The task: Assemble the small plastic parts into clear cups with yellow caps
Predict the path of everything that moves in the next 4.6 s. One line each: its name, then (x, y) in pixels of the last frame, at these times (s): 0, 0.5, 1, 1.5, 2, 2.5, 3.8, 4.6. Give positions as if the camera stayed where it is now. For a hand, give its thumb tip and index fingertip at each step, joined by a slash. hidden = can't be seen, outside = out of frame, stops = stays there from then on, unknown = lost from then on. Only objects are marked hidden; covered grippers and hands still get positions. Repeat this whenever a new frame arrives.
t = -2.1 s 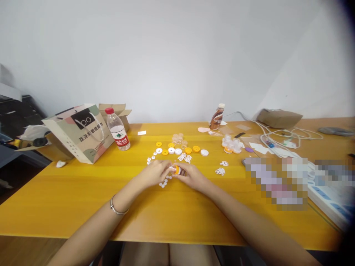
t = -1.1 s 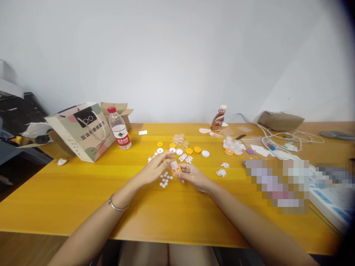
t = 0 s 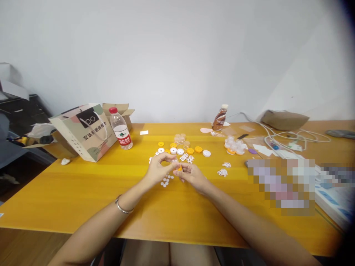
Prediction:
clear plastic cup with yellow cap: (177, 166) (177, 165) (177, 166) (177, 167) (176, 171) (174, 173) (179, 169) (178, 173)
left hand: (179, 164)/(176, 159) (179, 164)/(181, 155) (178, 164)/(178, 156) (175, 164)/(181, 156) (174, 164)/(182, 159) (177, 171)/(184, 161) (175, 163)/(175, 165) (177, 170)/(176, 170)

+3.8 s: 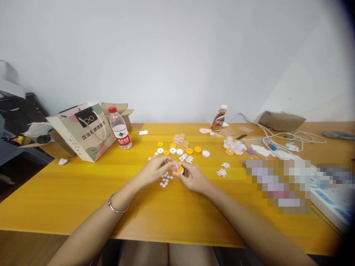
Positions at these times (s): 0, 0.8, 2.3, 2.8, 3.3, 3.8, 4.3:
left hand: (175, 164)/(175, 165) (177, 170)/(176, 171) (179, 166)/(178, 158) (175, 162)/(178, 160) (178, 165)/(171, 161) (176, 164)/(178, 158) (172, 164)/(181, 160)

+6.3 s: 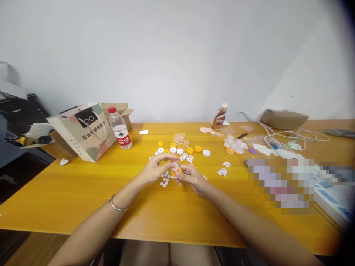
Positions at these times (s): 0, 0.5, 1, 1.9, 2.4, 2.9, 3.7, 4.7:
left hand: (174, 164)/(178, 159) (175, 164)/(178, 157) (175, 169)/(181, 163) (177, 164)/(179, 159) (175, 166)/(183, 159) (175, 170)/(179, 164) (181, 161)/(185, 154) (173, 169)/(177, 161)

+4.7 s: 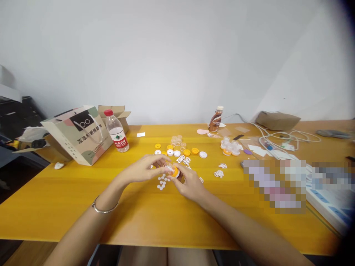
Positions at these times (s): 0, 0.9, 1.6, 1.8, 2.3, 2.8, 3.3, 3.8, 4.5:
left hand: (170, 171)/(174, 164) (169, 167)/(181, 166) (173, 164)/(172, 160) (175, 167)/(179, 159) (175, 168)/(176, 158) (170, 165)/(178, 160) (172, 167)/(176, 158) (173, 168)/(175, 160) (174, 170)/(170, 163)
right hand: (170, 177)/(170, 172) (180, 174)/(172, 185) (170, 176)/(171, 177) (173, 173)/(172, 178) (170, 177)/(171, 179) (171, 176)/(171, 177) (171, 175)/(172, 177) (171, 176)/(172, 177) (171, 179)/(171, 178)

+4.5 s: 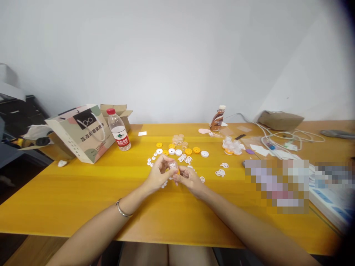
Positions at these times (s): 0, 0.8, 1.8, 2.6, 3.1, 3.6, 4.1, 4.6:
clear plastic cup with yellow cap: (175, 168) (175, 169) (176, 167) (175, 170) (175, 170) (176, 170) (174, 176) (173, 173)
left hand: (176, 169)/(172, 162) (174, 168)/(172, 162) (174, 167)/(173, 161) (173, 164)/(174, 160) (173, 165)/(171, 163) (175, 164)/(172, 162) (170, 169)/(178, 166) (170, 169)/(175, 158)
right hand: (173, 177)/(173, 177) (173, 175)/(173, 175) (174, 175)/(173, 175) (178, 171)/(177, 176) (178, 172)/(178, 178) (173, 175)/(174, 177) (177, 174)/(174, 180) (172, 177)/(171, 180)

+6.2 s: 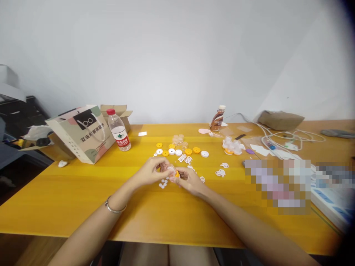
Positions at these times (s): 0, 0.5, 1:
clear plastic cup with yellow cap: (174, 174) (205, 156) (225, 144)
left hand: (173, 170)/(170, 171) (169, 161)/(170, 153) (160, 154)/(161, 153)

